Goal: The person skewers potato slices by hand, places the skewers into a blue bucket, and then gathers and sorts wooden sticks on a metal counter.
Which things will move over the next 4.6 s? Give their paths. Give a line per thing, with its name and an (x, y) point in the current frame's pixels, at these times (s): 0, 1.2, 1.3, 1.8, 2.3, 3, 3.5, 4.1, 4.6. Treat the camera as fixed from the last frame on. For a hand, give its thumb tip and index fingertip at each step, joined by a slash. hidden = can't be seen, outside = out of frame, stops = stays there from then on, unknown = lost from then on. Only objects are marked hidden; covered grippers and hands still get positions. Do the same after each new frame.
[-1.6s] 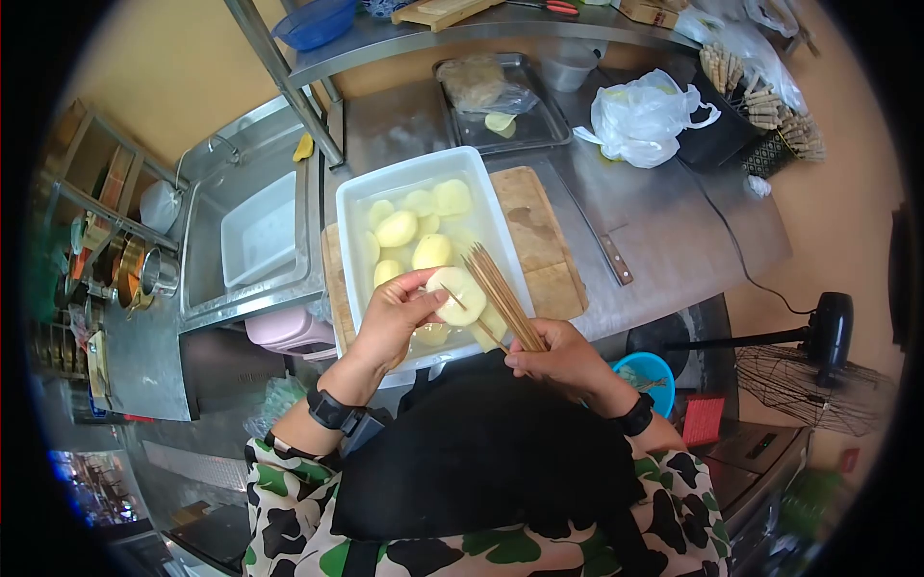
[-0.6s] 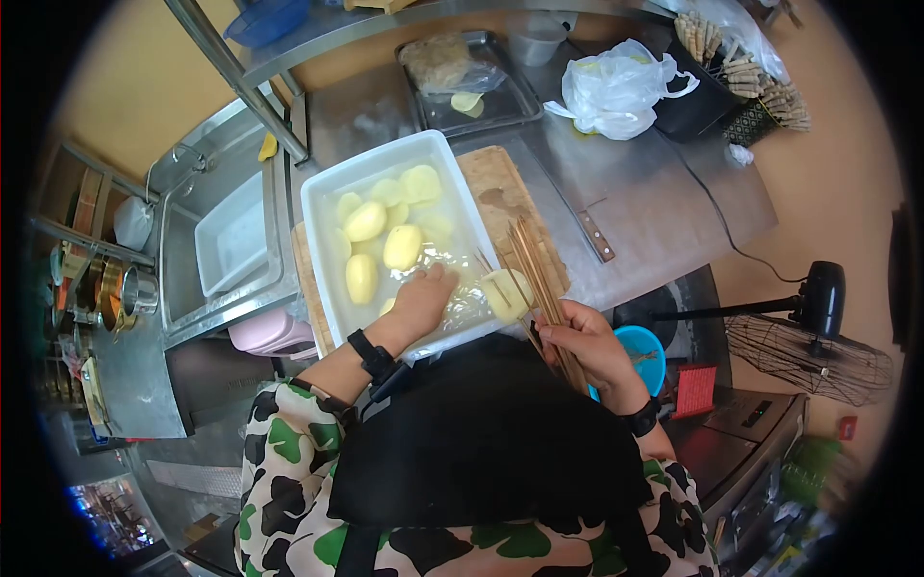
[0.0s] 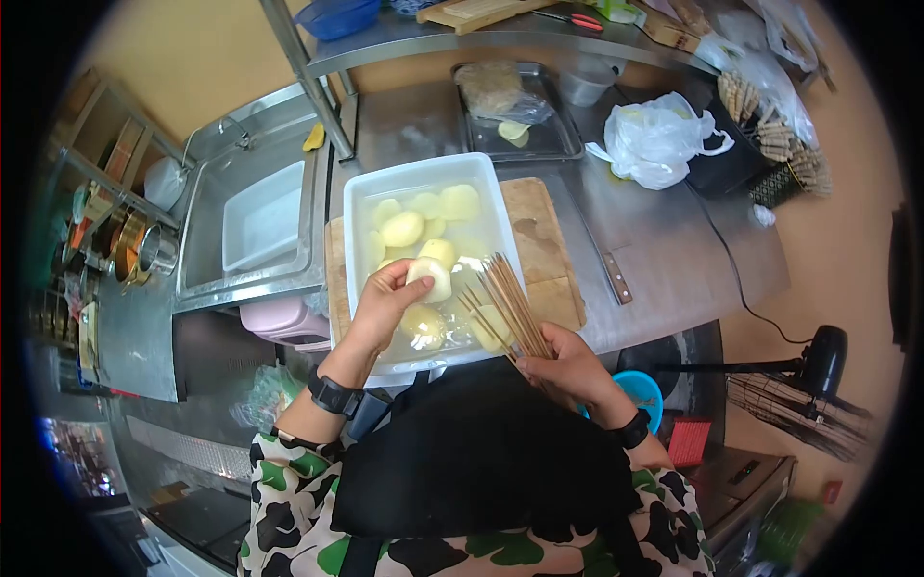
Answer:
bundle of wooden skewers: (518, 314) (500, 325) (503, 326) (543, 327) (545, 309) (513, 297) (495, 305) (489, 315) hidden
potato slice: (429, 280) (441, 314) (445, 314) (507, 320) (518, 307) (486, 306) (467, 316) (461, 332) hidden
potato slice: hidden hidden hidden hidden hidden hidden (401, 280) (416, 293) (424, 308)
left hand: (432, 278)/(434, 267) (435, 315)/(439, 305) (437, 315)/(441, 299) (464, 314)/(468, 283) (475, 308)/(472, 303) (439, 341)/(441, 334) (397, 280)/(404, 272) (414, 292)/(419, 281) (427, 309)/(428, 294)
right hand: (519, 363)/(517, 348) (504, 379)/(501, 358) (504, 380)/(502, 357) (531, 359)/(536, 345) (545, 342)/(545, 327) (524, 331)/(521, 319) (501, 343)/(501, 328) (496, 359)/(497, 342) unknown

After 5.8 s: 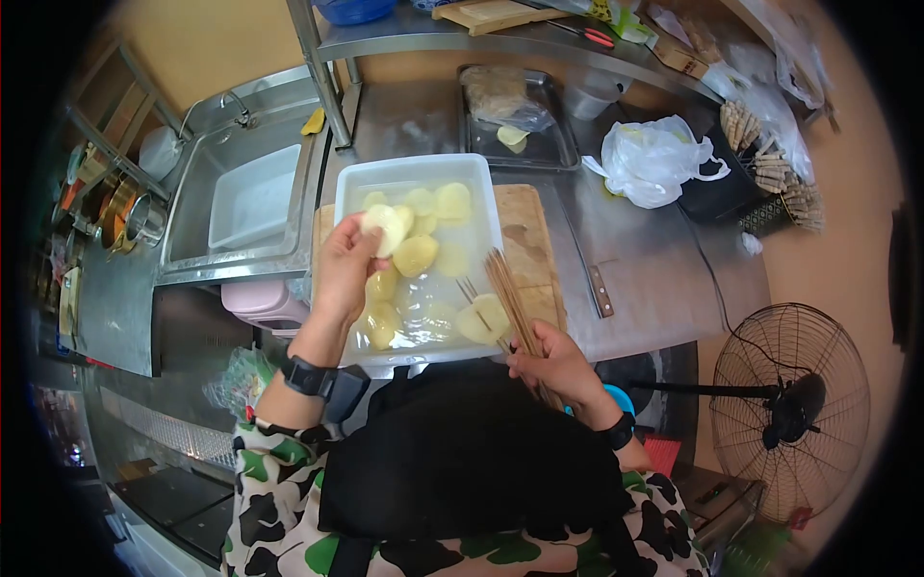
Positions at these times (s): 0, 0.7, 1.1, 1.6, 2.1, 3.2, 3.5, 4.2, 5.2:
bundle of wooden skewers: (520, 320) (493, 310) (495, 306) (496, 304) (498, 301) (530, 300) (510, 303) (500, 305) (497, 310)
potato slice: (381, 231) (416, 277) (412, 258) (420, 259) (448, 284) (494, 305) (477, 311) (469, 313) hidden
potato slice: hidden hidden hidden hidden hidden hidden (411, 271) (431, 302) (462, 322)
left hand: (378, 229)/(383, 216) (412, 274)/(415, 267) (413, 260)/(413, 246) (423, 261)/(424, 243) (453, 288)/(457, 266) (434, 315)/(437, 306) (410, 274)/(416, 262) (418, 307)/(441, 289) (454, 330)/(466, 298)
right hand: (509, 361)/(514, 347) (499, 345)/(494, 340) (494, 345)/(496, 345) (496, 346)/(500, 346) (499, 344)/(501, 346) (526, 343)/(522, 329) (504, 348)/(504, 327) (493, 353)/(496, 331) (490, 358)/(493, 337)

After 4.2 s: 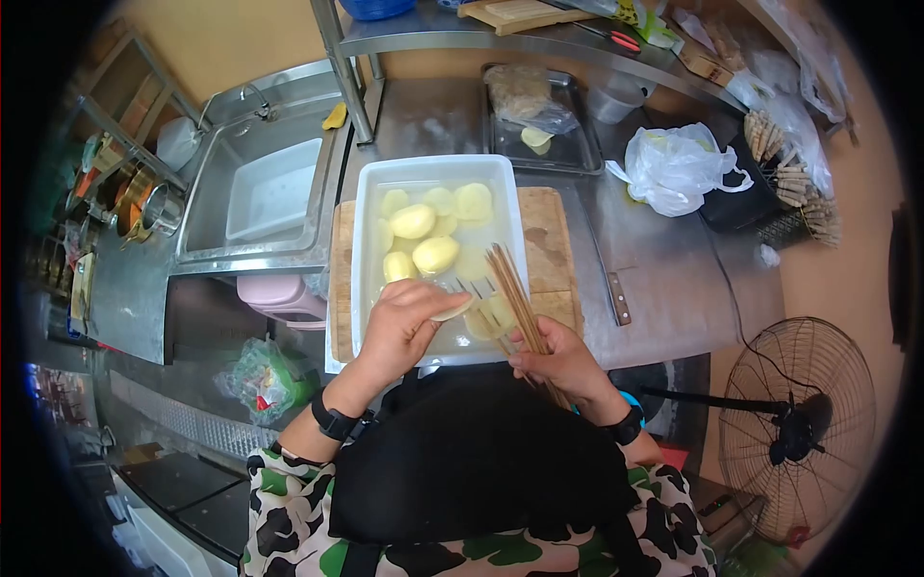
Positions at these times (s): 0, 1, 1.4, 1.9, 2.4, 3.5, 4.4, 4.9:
bundle of wooden skewers: (521, 313) (518, 317) (569, 320) (556, 312) (534, 316) (509, 320) (538, 313) (545, 314)
potato slice: (452, 307) (482, 328) (530, 321) (521, 319) (506, 325) (480, 336) hidden hidden
potato slice: hidden hidden hidden hidden (427, 253) (449, 298) (504, 307) (511, 308)
left hand: (438, 311)/(462, 295) (473, 336)/(487, 304) (471, 279)/(488, 259) (466, 292)/(475, 286) (431, 254)/(433, 244) (439, 295)/(442, 282) (415, 258)/(411, 252) (446, 270)/(448, 257)
right hand: (511, 361)/(516, 339) (508, 366)/(512, 344) (558, 354)/(559, 337) (549, 358)/(550, 337) (528, 358)/(532, 343) (502, 366)/(508, 350) (540, 347)/(533, 337) (541, 351)/(535, 334)

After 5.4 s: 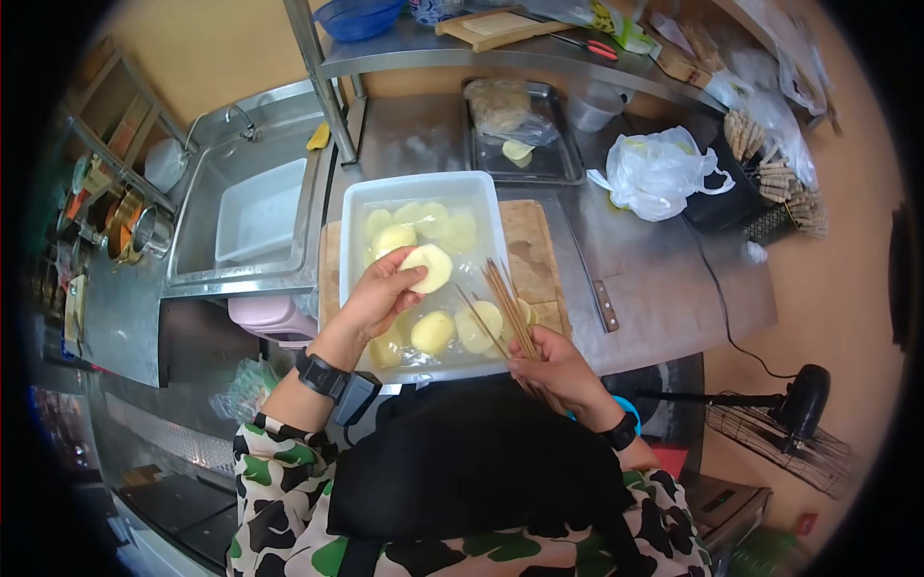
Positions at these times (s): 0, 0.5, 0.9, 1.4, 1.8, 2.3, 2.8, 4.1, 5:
bundle of wooden skewers: (515, 325) (510, 328) (509, 329) (506, 330) (504, 327) (515, 325) (534, 331) (517, 327) (498, 323)
potato slice: (426, 268) (438, 281) (434, 283) (445, 300) (451, 305) (483, 324) (497, 329) (482, 333) hidden
potato slice: hidden hidden hidden hidden hidden hidden hidden (445, 290) (450, 311)
left hand: (424, 269)/(431, 254) (435, 284)/(444, 270) (436, 286)/(442, 269) (449, 305)/(454, 285) (440, 303)/(444, 285) (375, 268)/(375, 256) (397, 272)/(389, 250) (450, 288)/(458, 277) (442, 304)/(450, 292)
right hand: (510, 363)/(513, 349) (507, 373)/(510, 356) (507, 375)/(510, 358) (506, 376)/(508, 361) (504, 375)/(506, 358) (515, 358)/(513, 348) (530, 365)/(530, 357) (511, 375)/(513, 358) (496, 373)/(496, 355)

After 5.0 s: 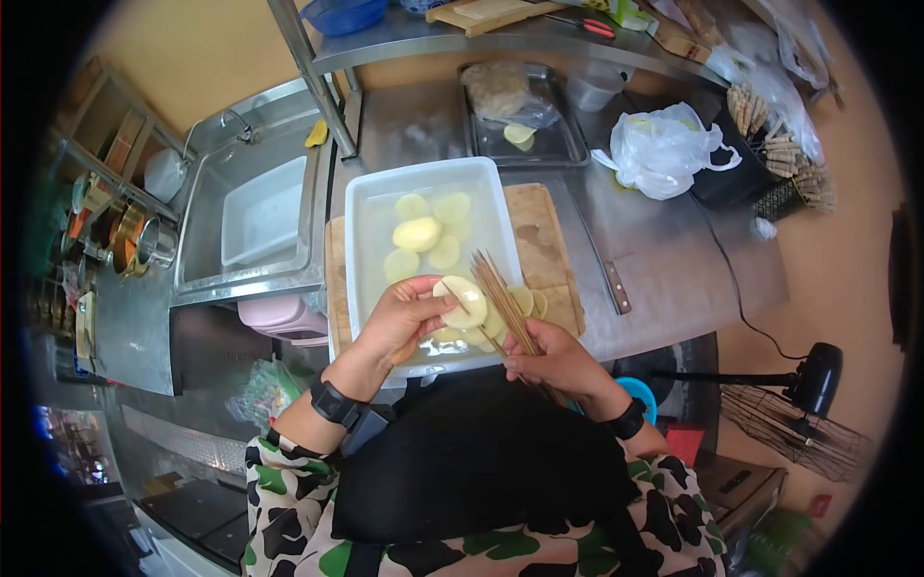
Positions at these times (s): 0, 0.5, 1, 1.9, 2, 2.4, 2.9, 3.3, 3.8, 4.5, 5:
bundle of wooden skewers: (508, 312) (499, 314) (517, 311) (522, 301) (522, 299) (531, 293) (540, 285) (546, 286) (540, 286) (543, 290) (533, 297)
potato slice: (459, 301) (446, 301) (487, 308) (488, 297) (491, 294) (503, 295) (513, 290) (514, 291) (507, 301) (511, 303) (503, 316)
potato slice: hidden hidden hidden (411, 250) (414, 250) (440, 259) (454, 262) (439, 253) (446, 261) (463, 271) (461, 282)
left hand: (450, 295)/(458, 282) (438, 289)/(443, 276) (397, 261)/(394, 243) (405, 235)/(413, 238) (408, 235)/(418, 235) (436, 249)/(440, 246) (448, 254)/(450, 250) (451, 252)/(439, 231) (450, 263)/(456, 239) (434, 262)/(426, 242) (468, 289)/(469, 268)
right hand: (509, 363)/(508, 345) (499, 364)/(499, 347) (512, 338)/(512, 330) (518, 330)/(512, 317) (522, 325)/(517, 313) (532, 327)/(529, 312) (543, 324)/(535, 307) (545, 323)/(540, 306) (538, 332)/(532, 308) (538, 337)/(535, 312) (531, 350)/(526, 327)

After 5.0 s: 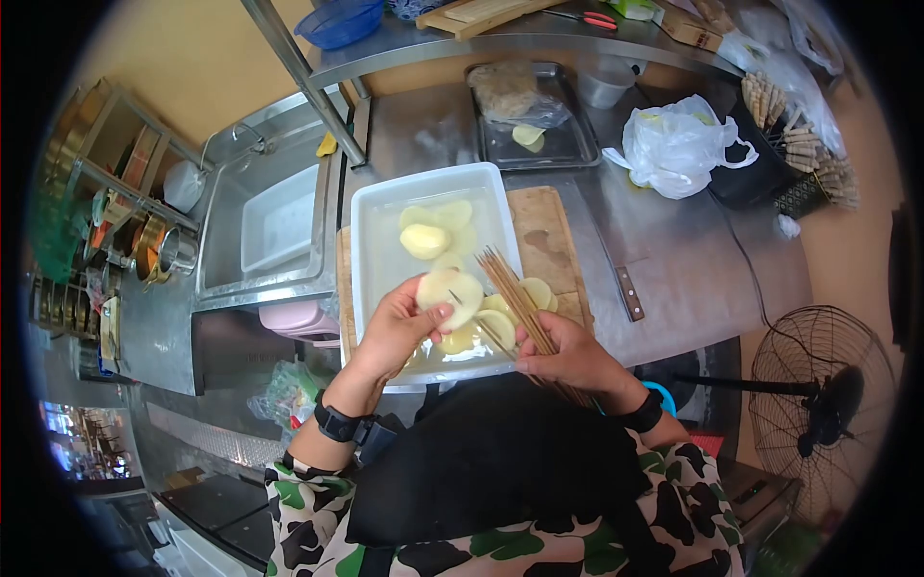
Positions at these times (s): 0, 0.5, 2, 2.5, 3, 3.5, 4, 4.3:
bundle of wooden skewers: (524, 312) (525, 315) (546, 309) (547, 309) (542, 312) (540, 309) (545, 312) (544, 323)
potato slice: (449, 297) (489, 329) (516, 331) hidden hidden hidden hidden hidden
potato slice: hidden hidden (459, 250) (456, 247) (456, 247) (476, 271) (513, 315) (508, 326)
left hand: (455, 305)/(459, 283) (478, 335)/(487, 302) (460, 249)/(466, 233) (461, 245)/(463, 228) (461, 246)/(459, 229) (475, 268)/(477, 246) (489, 290)/(496, 270) (500, 268)/(508, 259)
right hand: (520, 366)/(519, 341) (521, 369)/(520, 343) (542, 323)/(539, 322) (537, 336)/(541, 337) (533, 343)/(536, 341) (533, 345)/(536, 341) (535, 340)/(537, 334) (534, 355)/(537, 349)

